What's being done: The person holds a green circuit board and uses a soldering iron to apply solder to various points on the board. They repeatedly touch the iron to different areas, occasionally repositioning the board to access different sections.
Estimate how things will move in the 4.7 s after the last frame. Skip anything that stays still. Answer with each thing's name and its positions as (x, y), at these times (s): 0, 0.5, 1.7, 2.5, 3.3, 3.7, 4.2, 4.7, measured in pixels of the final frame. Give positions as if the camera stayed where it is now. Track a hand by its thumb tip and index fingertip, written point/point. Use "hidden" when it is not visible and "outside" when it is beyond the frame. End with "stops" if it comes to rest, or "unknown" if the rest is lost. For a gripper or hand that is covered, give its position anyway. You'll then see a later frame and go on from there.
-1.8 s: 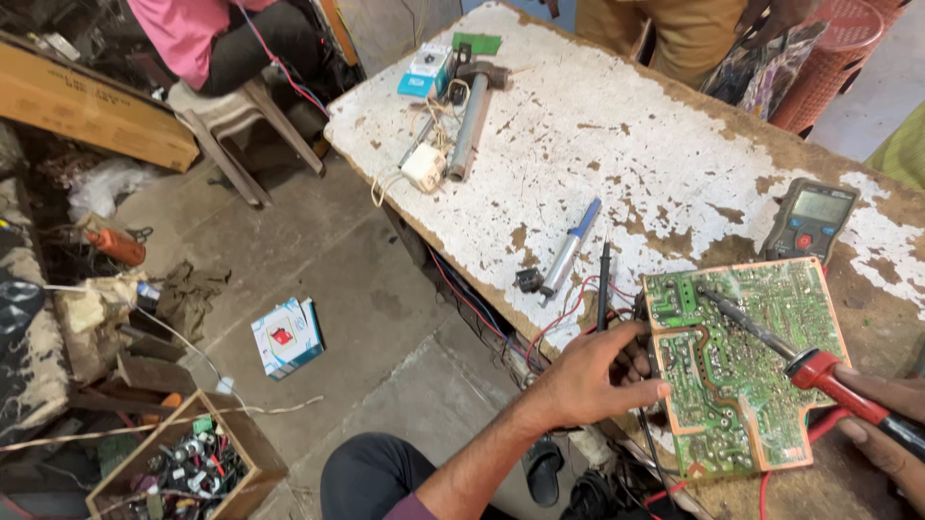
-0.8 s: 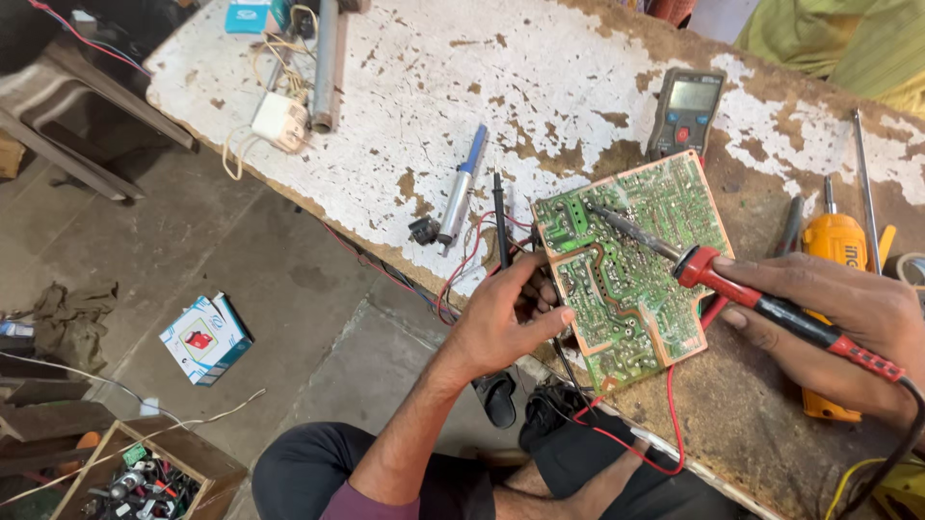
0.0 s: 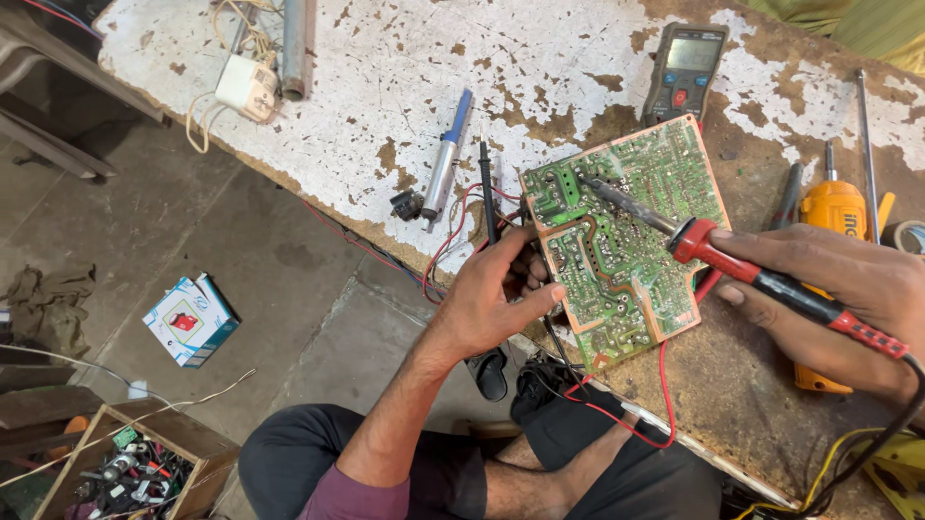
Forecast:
red and black soldering iron: (708, 248) (712, 248) (723, 259) (731, 269) (722, 275) (707, 286) (686, 300) (688, 296)
right hand: (731, 296)/(726, 240) (732, 290)/(722, 234) (750, 302)/(745, 244) (772, 308)/(767, 258) (747, 317)/(742, 260) (724, 320)/(724, 278) (709, 346)/(701, 295) (715, 342)/(709, 293)

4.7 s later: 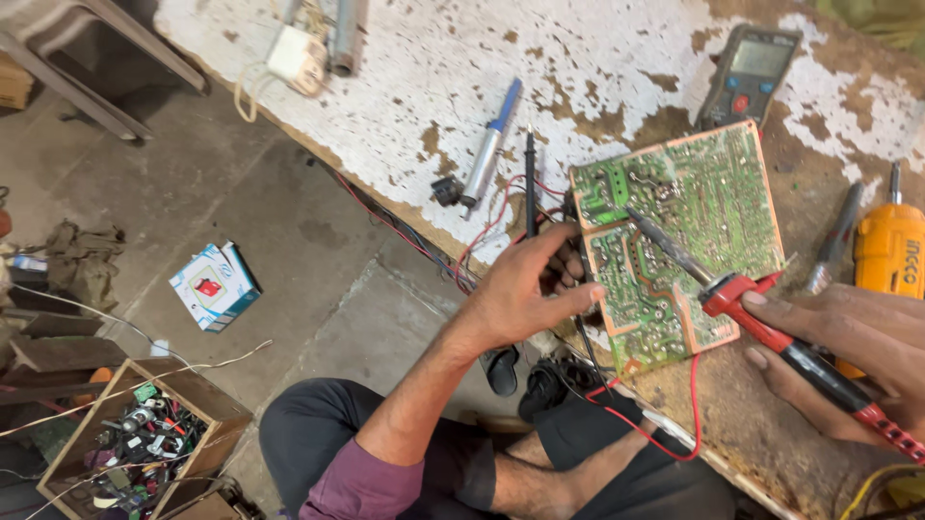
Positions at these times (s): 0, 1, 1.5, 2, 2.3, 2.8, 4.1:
red and black soldering iron: (736, 303) (745, 301) (749, 292) (786, 289) (783, 294) (788, 285) (777, 278)
green circuit board: (675, 246) (673, 245) (668, 235) (622, 220) (619, 223) (622, 217) (629, 221)
left hand: (600, 297)/(590, 237) (598, 296)/(588, 238) (591, 287)/(580, 235) (556, 278)/(557, 229) (552, 280)/(552, 236) (557, 278)/(556, 233) (563, 277)/(560, 225)
right hand: (761, 354)/(761, 302) (784, 350)/(770, 293) (761, 332)/(756, 283) (801, 339)/(796, 289) (804, 343)/(798, 288) (800, 333)/(796, 281) (798, 330)/(792, 280)

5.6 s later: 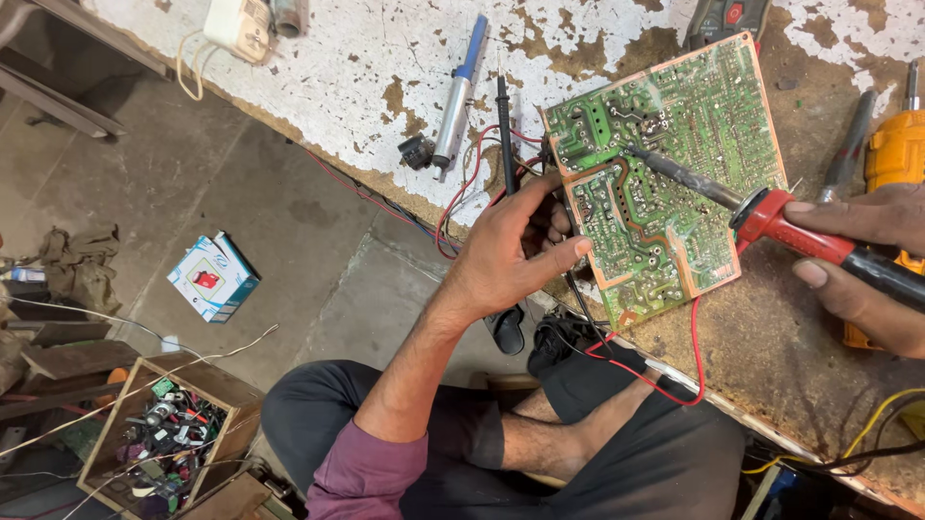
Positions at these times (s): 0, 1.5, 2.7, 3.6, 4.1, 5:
red and black soldering iron: (770, 222) (770, 207) (793, 194) (772, 211) (755, 214) (778, 211)
green circuit board: (661, 181) (664, 190) (636, 219) (636, 219) (647, 189) (661, 174)
left hand: (586, 247)/(574, 177) (584, 241)/(563, 176) (485, 453)/(477, 346) (555, 428)/(530, 272) (607, 275)/(510, 132) (595, 284)/(537, 131)
right hand: (807, 262)/(804, 207) (799, 245)/(797, 194) (826, 233)/(828, 180) (798, 267)/(798, 203) (785, 271)/(778, 215) (795, 263)/(800, 202)

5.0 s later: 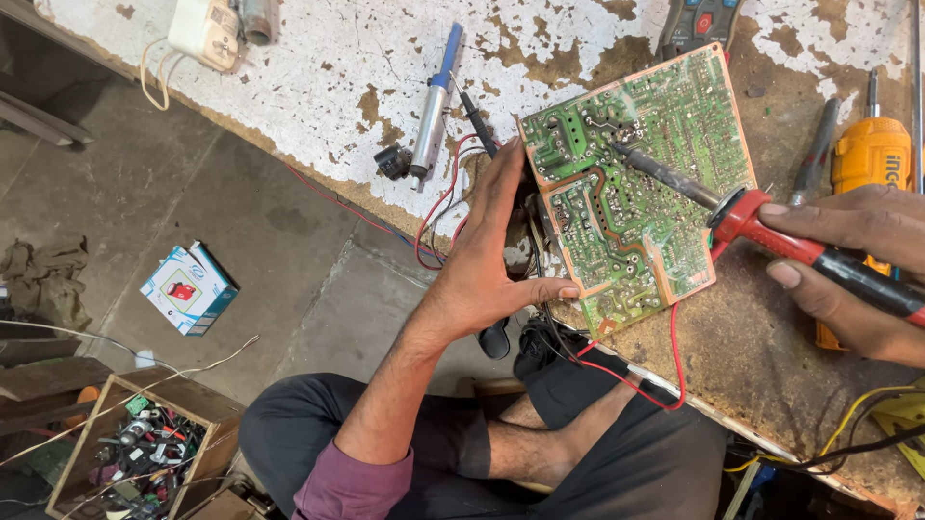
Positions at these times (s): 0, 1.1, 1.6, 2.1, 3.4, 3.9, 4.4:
green circuit board: (637, 188) (625, 208) (630, 196) (604, 183) (595, 179) (577, 180) (579, 181)
left hand: (578, 296)/(516, 147) (570, 304)/(513, 155) (563, 292)/(509, 150) (545, 288)/(485, 154) (534, 286)/(477, 157) (531, 285)/(473, 151) (524, 287)/(465, 153)
right hand: (768, 271)/(770, 212) (782, 242)/(790, 207) (768, 281)/(762, 231) (757, 279)/(747, 223) (757, 281)/(753, 222) (749, 288)/(745, 234) (748, 286)/(747, 233)

